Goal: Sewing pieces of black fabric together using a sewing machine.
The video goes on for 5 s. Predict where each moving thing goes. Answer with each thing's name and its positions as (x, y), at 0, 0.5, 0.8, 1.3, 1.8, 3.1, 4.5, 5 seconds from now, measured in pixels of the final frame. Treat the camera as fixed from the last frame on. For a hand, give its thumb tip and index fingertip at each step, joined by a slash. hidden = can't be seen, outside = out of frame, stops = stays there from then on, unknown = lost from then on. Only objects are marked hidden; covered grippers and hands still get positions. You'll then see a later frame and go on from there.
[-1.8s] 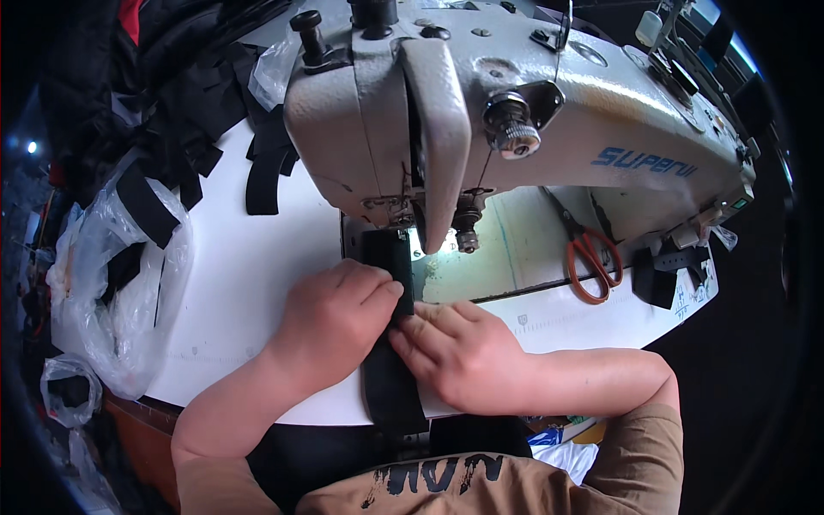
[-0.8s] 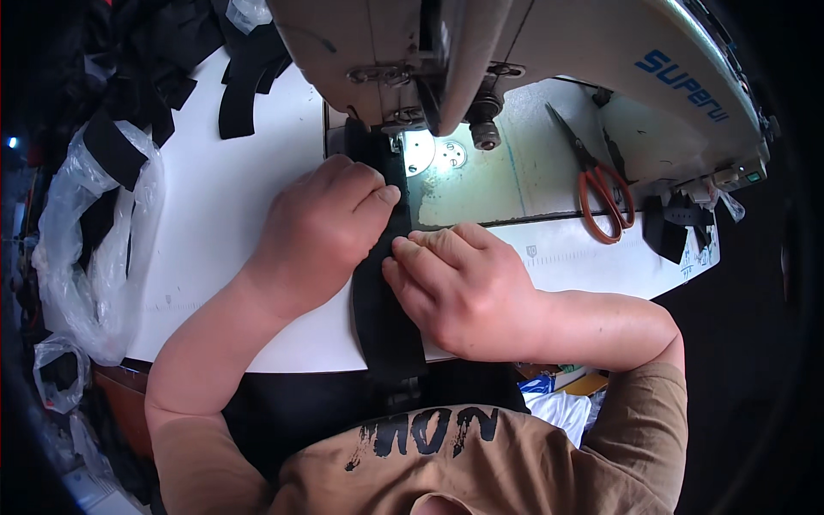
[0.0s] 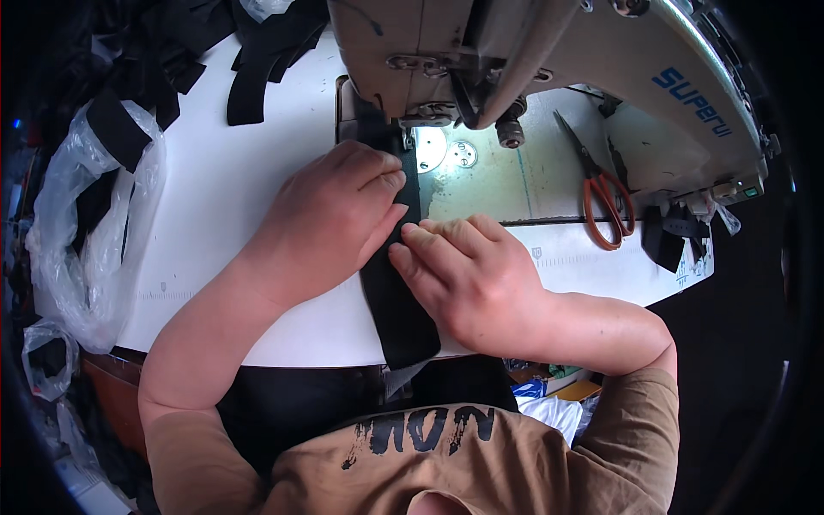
long black fabric strap: (390, 242) (404, 205) (391, 155) (380, 153) (380, 136) (371, 116) (382, 141) (383, 142)
short black fabric patch: hidden hidden hidden hidden hidden (371, 209) (390, 199) (392, 197)
left hand: (391, 208)/(394, 183) (394, 213)/(396, 191) (385, 218)/(386, 205) (365, 251)/(351, 248) (383, 248)/(361, 252) (347, 200)/(327, 185) (393, 267)/(390, 218) (395, 268)/(392, 218)
right hand: (430, 282)/(403, 250) (430, 286)/(404, 255) (414, 272)/(405, 252) (409, 250)/(421, 239) (441, 251)/(439, 243) (446, 261)/(436, 257) (468, 271)/(441, 263) (468, 271)/(441, 259)

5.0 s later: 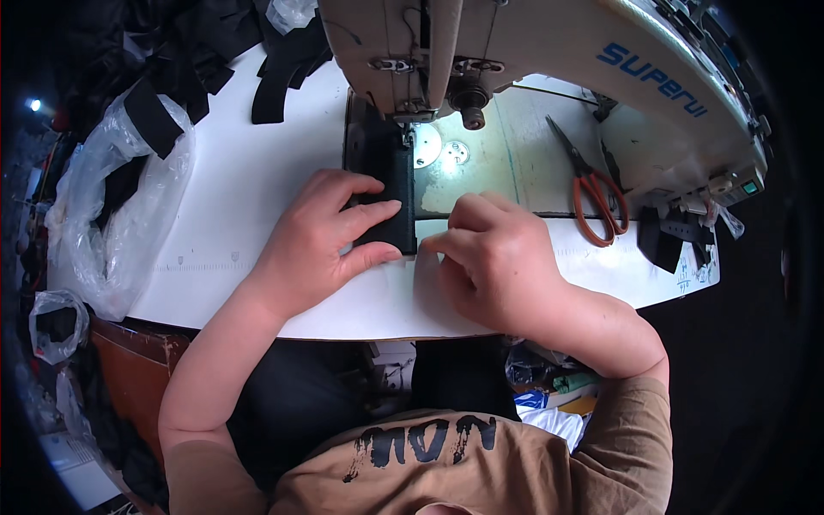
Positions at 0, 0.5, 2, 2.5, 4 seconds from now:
long black fabric strap: (382, 142) (381, 141) (376, 121) (377, 127) (376, 139)
short black fabric patch: (390, 191) (389, 191) (395, 175) (389, 144) (382, 143)
left hand: (391, 256)/(389, 209) (391, 259)/(391, 208) (380, 185)/(386, 167) (374, 164)/(374, 155) (362, 156)/(373, 143)
right hand: (458, 261)/(433, 248) (449, 266)/(427, 250) (440, 235)/(415, 197) (443, 215)/(415, 164) (445, 210)/(421, 174)

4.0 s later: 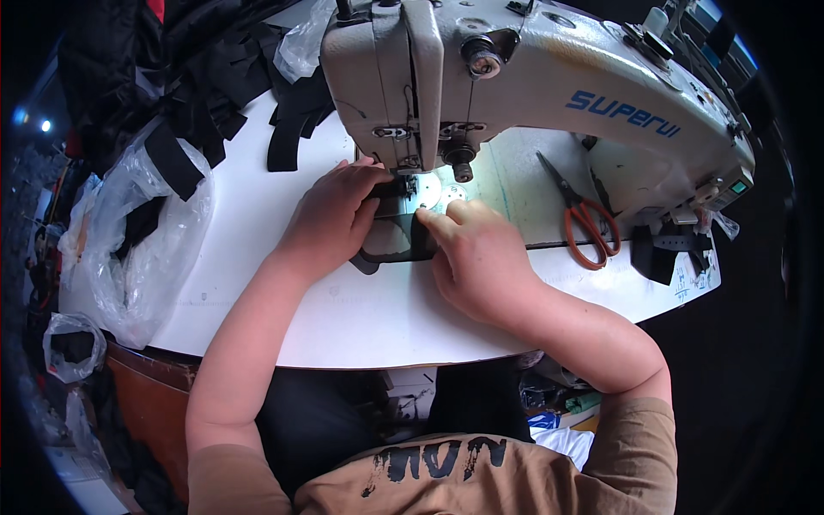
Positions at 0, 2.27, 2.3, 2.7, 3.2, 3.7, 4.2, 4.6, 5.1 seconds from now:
long black fabric strap: (384, 184) (399, 311) (399, 311) (391, 292) (385, 260) (385, 273) (462, 186) (458, 168) (458, 165)
left hand: (371, 200)/(381, 188) (382, 306)/(387, 285) (381, 291)/(386, 271) (383, 262)/(389, 228) (389, 233)/(387, 192) (383, 233)/(382, 198) (383, 239)/(386, 204) (370, 197)/(374, 174) (369, 194)/(372, 170)
right hand: (449, 247)/(426, 215) (438, 272)/(412, 253) (437, 275)/(412, 256) (442, 281)/(410, 263) (443, 272)/(411, 247) (420, 294)/(407, 275) (456, 221)/(467, 211) (450, 214)/(461, 210) (440, 217)/(456, 216)

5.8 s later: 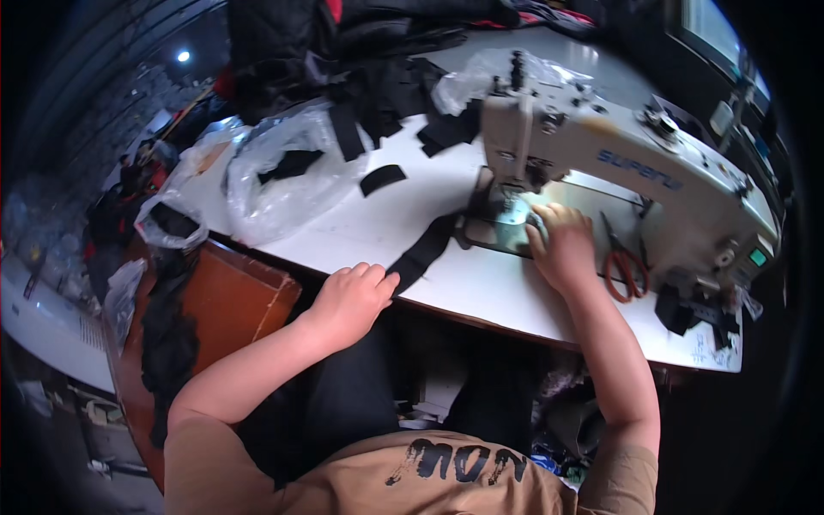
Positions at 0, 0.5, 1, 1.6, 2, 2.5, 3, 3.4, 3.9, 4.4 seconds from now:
long black fabric strap: (431, 242) (380, 157) hidden hidden hidden hidden hidden hidden hidden hidden
short black fabric patch: (381, 179) (381, 179) (381, 179) (481, 249) (466, 254) (461, 253) (479, 236) (499, 207) (492, 235) (482, 215)
long black fabric strap: hidden hidden hidden hidden hidden (149, 287) (312, 255) (461, 279) (467, 285) (468, 280)
left hand: (390, 309)/(392, 278) (303, 107)/(311, 105) (366, 89)/(361, 86) (469, 263)/(470, 260) (241, 303)/(229, 287) (105, 268)/(117, 280) (311, 204)/(311, 216) (476, 243)/(468, 220) (485, 252)/(494, 222) (482, 230)/(478, 212)
right hand: (532, 230)/(538, 209) (534, 234)/(534, 214) (541, 236)/(537, 213) (516, 264)/(503, 245) (516, 262)/(508, 255) (513, 263)/(504, 256) (522, 243)/(511, 232) (539, 228)/(532, 214) (503, 250)/(499, 242) (482, 292)/(485, 266)

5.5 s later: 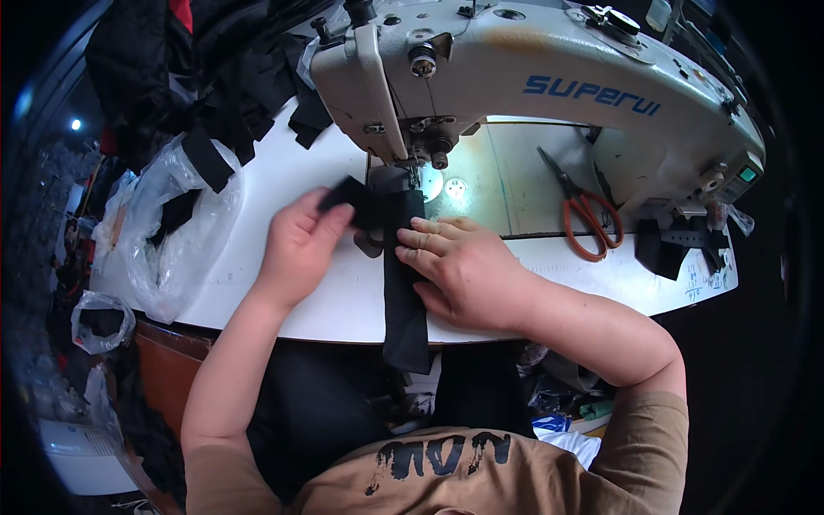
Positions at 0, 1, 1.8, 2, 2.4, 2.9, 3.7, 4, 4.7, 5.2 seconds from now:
short black fabric patch: (353, 201) (401, 226) (406, 229) (404, 226) (407, 224) (407, 222) (405, 200) (406, 191) hidden hidden
long black fabric strap: (404, 283) (402, 285) (399, 281) (396, 279) (396, 278) (397, 277) (398, 265) (402, 258) (398, 262) (403, 216)
left hand: (355, 218)/(367, 203) (370, 252)/(396, 227) (377, 235)/(395, 222) (376, 232)/(394, 221) (380, 229)/(398, 217) (385, 229)/(401, 214) (384, 246)/(398, 229) (382, 226)/(399, 210) (398, 219)/(398, 189) (399, 235)/(399, 202)
right hand: (423, 286)/(406, 252) (419, 287)/(401, 258) (411, 301)/(404, 257) (407, 297)/(400, 253) (409, 296)/(401, 255) (409, 291)/(404, 253) (426, 318)/(413, 302) (426, 306)/(418, 295) (430, 296)/(406, 272) (432, 294)/(407, 269)

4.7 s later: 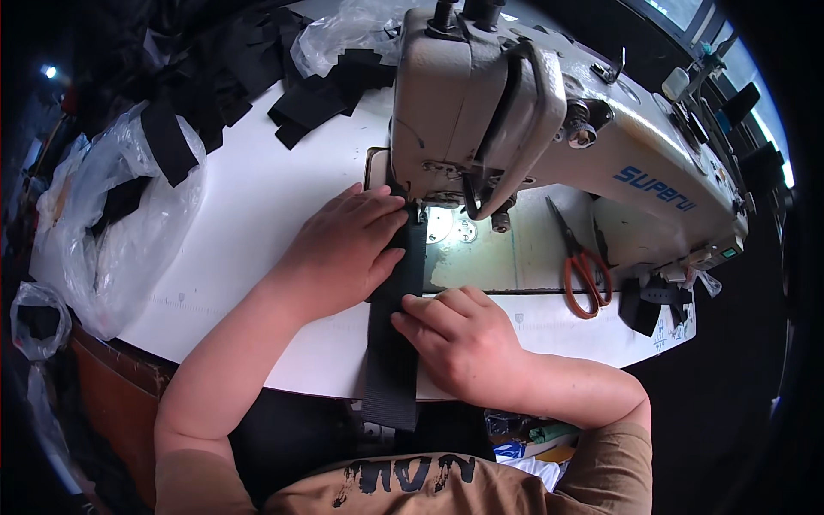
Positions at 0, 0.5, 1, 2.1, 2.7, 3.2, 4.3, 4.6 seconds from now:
long black fabric strap: (393, 303) (404, 252) (408, 229) (398, 245) (401, 245) (400, 231) stops
short black fabric patch: hidden hidden hidden hidden hidden hidden (132, 202) (141, 222)
left hand: (393, 252)/(397, 217) (392, 270)/(398, 233) (381, 301)/(377, 278) (377, 323)/(366, 324) (379, 311)/(364, 319) (334, 287)/(311, 269) (136, 210)/(119, 196) (144, 232)/(130, 225)
right hand: (424, 343)/(402, 317) (426, 340)/(403, 312) (424, 304)/(414, 293) (416, 330)/(422, 324) (436, 340)/(416, 324) (447, 347)/(427, 329) stops

